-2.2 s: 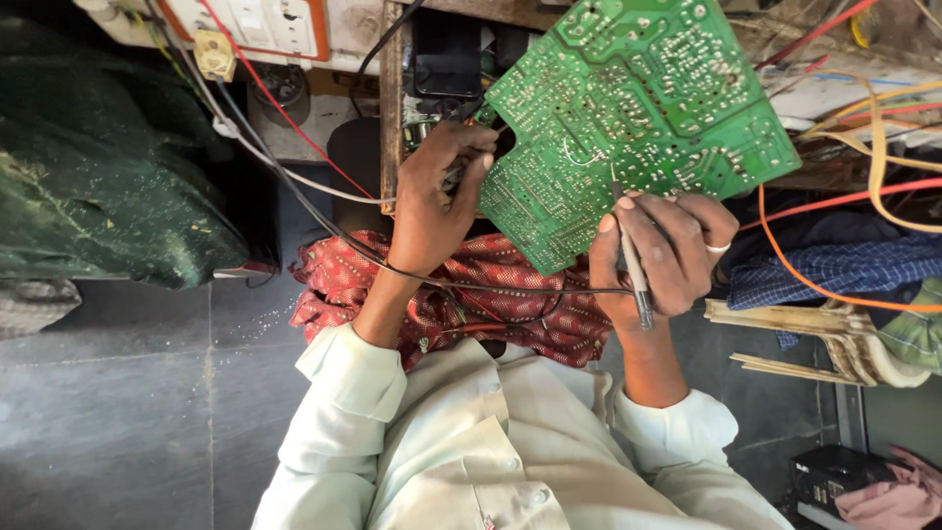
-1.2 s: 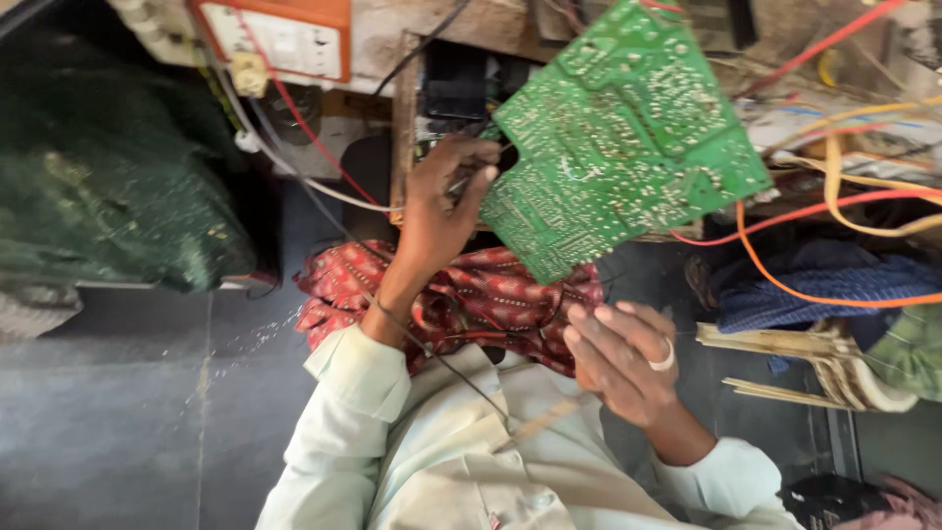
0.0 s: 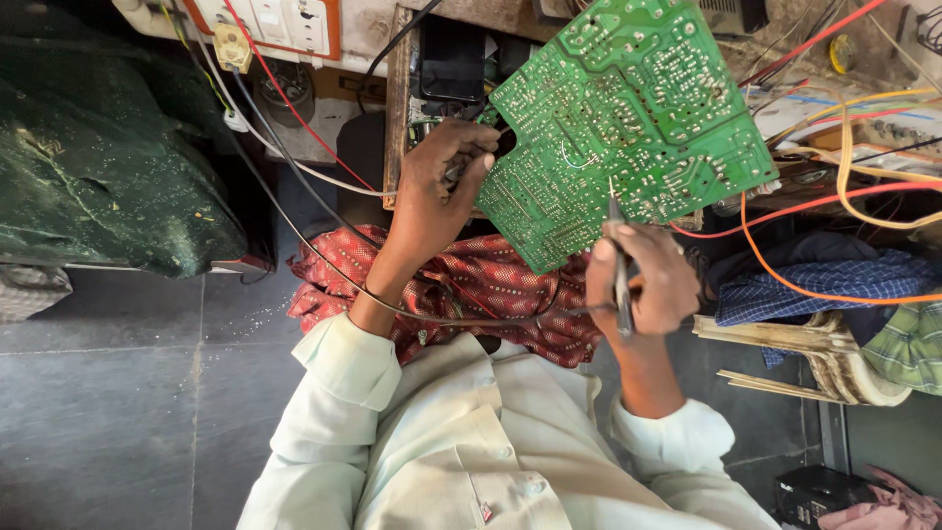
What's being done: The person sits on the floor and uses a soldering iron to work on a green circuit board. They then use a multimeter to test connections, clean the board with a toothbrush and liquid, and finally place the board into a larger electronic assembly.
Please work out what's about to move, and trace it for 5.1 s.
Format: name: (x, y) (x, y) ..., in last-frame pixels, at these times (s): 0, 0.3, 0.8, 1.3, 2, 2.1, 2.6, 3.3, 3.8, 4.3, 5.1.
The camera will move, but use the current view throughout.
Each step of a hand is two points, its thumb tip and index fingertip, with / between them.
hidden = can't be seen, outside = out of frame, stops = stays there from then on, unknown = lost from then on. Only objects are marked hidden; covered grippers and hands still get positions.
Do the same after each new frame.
soldering iron: (620, 272) (595, 255) (593, 253) (591, 248) (594, 247) (594, 248) (570, 314) (501, 345) (495, 367) stops
cream power plug: (233, 47) (233, 47) (233, 47) (233, 47) (233, 47) (233, 47) (233, 47) (225, 66) (264, 261) hidden hidden
left hand: (490, 158)/(494, 138) (489, 158)/(493, 137) (490, 159)/(491, 138) (488, 157)/(490, 133) (489, 154)/(491, 132) (491, 154)/(493, 133) (431, 173)/(430, 149) (224, 90)/(243, 123) (283, 275)/(279, 297) (263, 274)/(250, 267) (527, 314)/(516, 275)
right hand: (602, 233)/(626, 228) (584, 218)/(607, 204) (584, 217)/(605, 203) (581, 211)/(601, 200) (583, 209)/(602, 195) (584, 207)/(602, 191) (544, 281)/(552, 270) (491, 338)/(496, 324) (577, 346)/(566, 326) (651, 227)/(653, 204) (690, 219)/(695, 204)

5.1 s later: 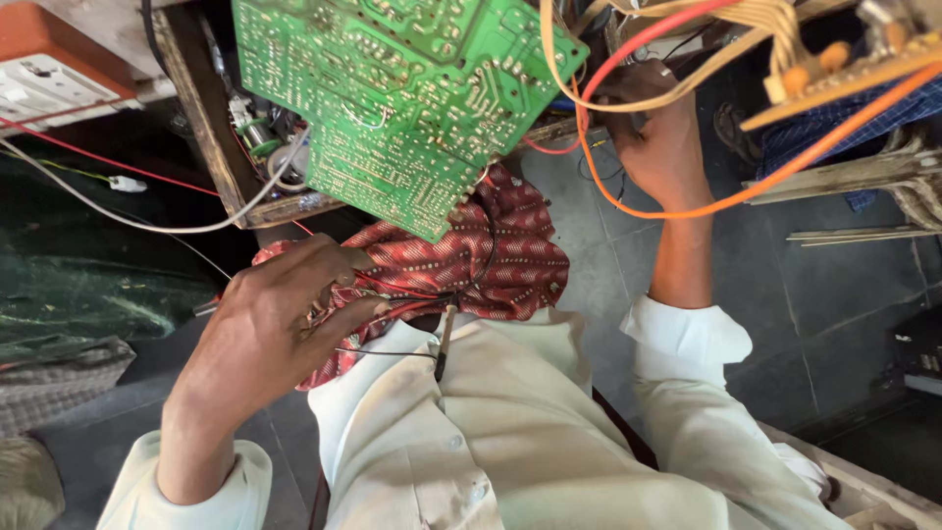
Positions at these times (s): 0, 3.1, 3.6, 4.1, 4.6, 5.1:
plastic bottle of amber liquid: hidden hidden (398, 315) (401, 275) (370, 313) (365, 319)
black bottle cap: hidden hidden (368, 330) (387, 248) (311, 307) (323, 315)
left hand: (373, 311)/(355, 270) outside (432, 315)/(375, 264) (436, 298)/(408, 242) (417, 336)/(372, 265) (411, 348)/(371, 273)
right hand: (603, 109)/(599, 89) (596, 51)/(609, 65) (596, 36)/(601, 50) (586, 55)/(606, 70) (578, 67)/(598, 77) (528, 49)/(511, 22)

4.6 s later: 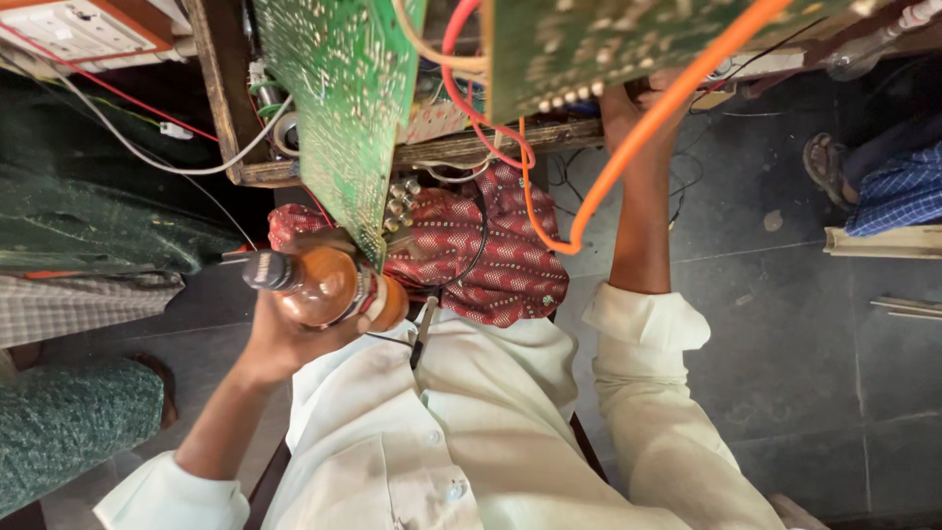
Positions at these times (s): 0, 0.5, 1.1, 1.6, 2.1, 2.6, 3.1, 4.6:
plastic bottle of amber liquid: (327, 289) (309, 293) (369, 255) (380, 248) (357, 260) (362, 258) (352, 228) (374, 299)
black bottle cap: (266, 271) (267, 281) (348, 244) (406, 217) (379, 232) (391, 234) (381, 209) (433, 282)
blue toothbrush: hidden hidden hidden (626, 42) (713, 166) (496, 271) (474, 252) (465, 302)
left hand: (370, 321)/(340, 242) (351, 331)/(325, 249) (401, 296)/(369, 208) (402, 281)/(386, 207) (380, 295)/(365, 221) (385, 283)/(359, 214) (379, 262)/(341, 183) (369, 349)/(373, 254)
right hand: (607, 68)/(628, 81) (541, 40)/(528, 10) unknown

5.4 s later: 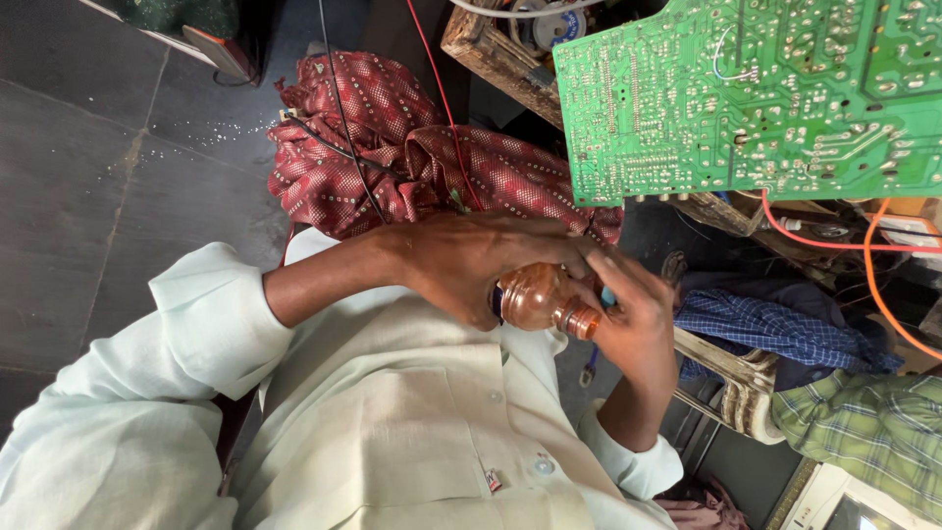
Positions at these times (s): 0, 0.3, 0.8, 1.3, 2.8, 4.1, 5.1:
green circuit board: (765, 91) (765, 91) (765, 91) (765, 91) (765, 91) (802, 69) (806, 64)
plastic bottle of amber liquid: (527, 294) (519, 259) (498, 210) (479, 203) (475, 198) (524, 164) (527, 164)
black bottle cap: hidden hidden hidden (518, 136) (531, 147) (578, 88) (580, 87)
blue toothbrush: (598, 339) (651, 311) (719, 281) (677, 270) (644, 269) (782, 157) (802, 165)
left hand: (485, 329)/(586, 273) (486, 292)/(562, 233) (482, 247)/(548, 176) (496, 223)/(550, 180) (478, 222)/(549, 169) (535, 204)/(597, 96) (532, 209)/(601, 92)
right hand: (573, 281)/(587, 244) (698, 291)/(712, 267) (806, 293)/(835, 290) (708, 273)/(768, 263) (658, 283)/(704, 265) (823, 229)/(826, 235) (845, 240)/(845, 240)

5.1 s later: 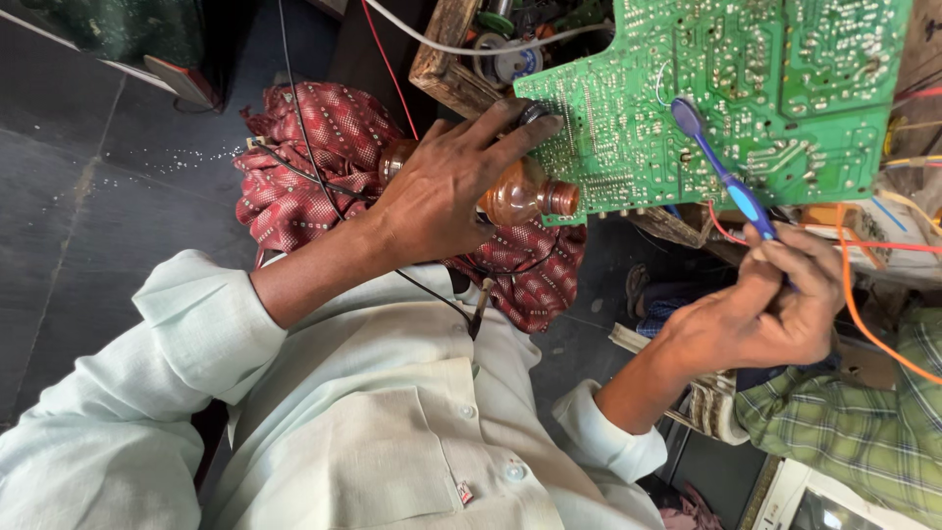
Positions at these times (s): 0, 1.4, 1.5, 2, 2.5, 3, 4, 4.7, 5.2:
green circuit board: (726, 96) (729, 91) (729, 87) (728, 78) (724, 74) (728, 77) stops
blue toothbrush: (732, 183) (796, 164) (803, 168) (708, 163) (724, 173) (740, 178) (763, 174) (706, 178) (710, 189)
right hand: (773, 248)/(773, 248) (801, 234)/(805, 227) (820, 248)/(832, 236) (768, 220)/(781, 205) (786, 217)/(793, 205) (791, 219)/(805, 211) (853, 198)/(870, 206) (733, 202)/(745, 199) (741, 220)/(749, 216)

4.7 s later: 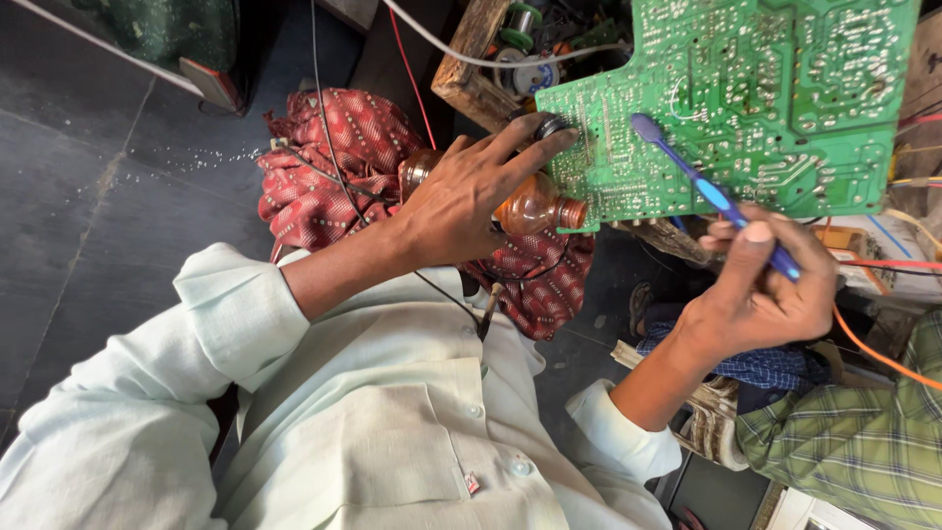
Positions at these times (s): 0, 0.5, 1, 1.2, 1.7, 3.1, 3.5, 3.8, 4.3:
green circuit board: (739, 106) (738, 100) (738, 93) (734, 93) (735, 91) (648, 126) (734, 139) stops
plastic bottle of amber liquid: (503, 197) (501, 197) (501, 194) (502, 195) (503, 195) (486, 193) (462, 194) (470, 217) (469, 231)
black bottle cap: (552, 128) (553, 128) (552, 126) (552, 127) (552, 127) hidden (495, 105) (506, 134) (507, 161)
blue toothbrush: (712, 193) (717, 203) (755, 198) (693, 204) (727, 176) hidden (778, 330) (726, 319) (698, 242)
left hand: (511, 234)/(569, 131) (503, 229)/(569, 131) (509, 232)/(572, 130) (511, 230)/(570, 130) (514, 231)/(571, 128) (495, 229)/(526, 114) (468, 235)/(520, 116) (476, 255)/(530, 142) (470, 270)/(529, 172)
right hand: (738, 216)/(750, 214) (745, 234)/(753, 231) (787, 235)/(795, 237) (776, 232)/(787, 232) (775, 221)/(781, 216) unknown

